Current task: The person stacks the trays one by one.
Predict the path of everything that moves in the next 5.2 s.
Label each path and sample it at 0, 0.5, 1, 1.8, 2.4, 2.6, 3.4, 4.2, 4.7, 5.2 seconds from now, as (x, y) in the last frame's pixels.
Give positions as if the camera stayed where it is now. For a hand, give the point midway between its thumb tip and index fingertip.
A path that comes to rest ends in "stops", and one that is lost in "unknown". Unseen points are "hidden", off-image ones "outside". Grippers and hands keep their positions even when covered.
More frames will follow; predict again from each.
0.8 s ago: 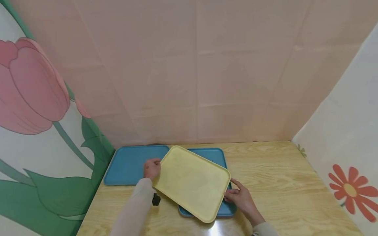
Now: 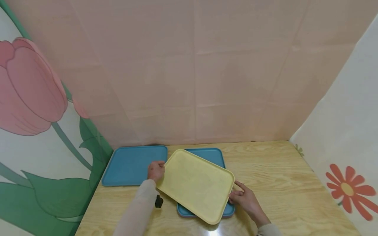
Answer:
yellow plastic tray: (196, 185) (196, 185) (195, 185) (195, 185) (194, 185) (195, 184) (198, 181) (199, 179) (200, 176) (202, 177)
left hand: (170, 165) (167, 166) (165, 188) (182, 200) (181, 197) (179, 194) (178, 183) (177, 173) (179, 168) (183, 168)
right hand: (239, 190) (244, 185) (235, 166) (219, 162) unknown

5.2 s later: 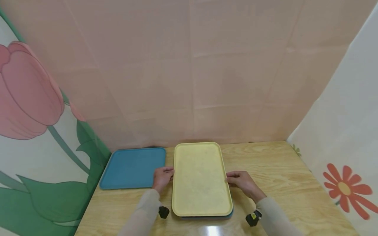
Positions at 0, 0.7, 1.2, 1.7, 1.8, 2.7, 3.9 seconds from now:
left hand: (181, 170) (183, 172) (183, 173) (184, 175) (184, 175) (184, 175) (162, 175)
right hand: (233, 179) (233, 180) (234, 181) (233, 182) (233, 182) (233, 182) (215, 171)

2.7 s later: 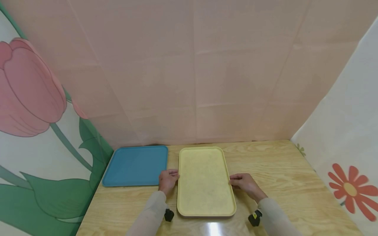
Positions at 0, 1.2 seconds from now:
left hand: (186, 174) (164, 173)
right hand: (236, 181) (217, 170)

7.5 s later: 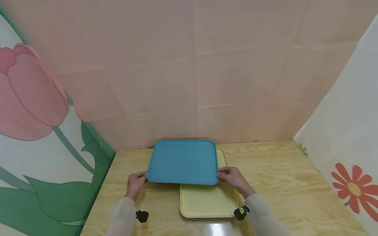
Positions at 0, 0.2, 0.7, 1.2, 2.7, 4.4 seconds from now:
blue plastic tray: (184, 161) (189, 162) (197, 165) (204, 170) (206, 173) (204, 175)
left hand: (154, 173) (158, 174) (166, 176) (174, 179) (183, 187) (206, 196)
right hand: (225, 174) (229, 176) (239, 180) (247, 184) (246, 165) (223, 150)

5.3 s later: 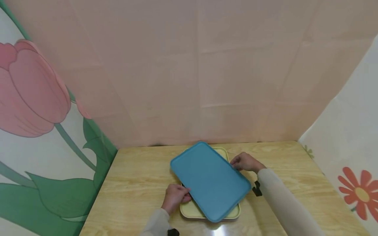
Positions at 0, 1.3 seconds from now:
left hand: (197, 192) (189, 178)
right hand: (239, 167) (242, 186)

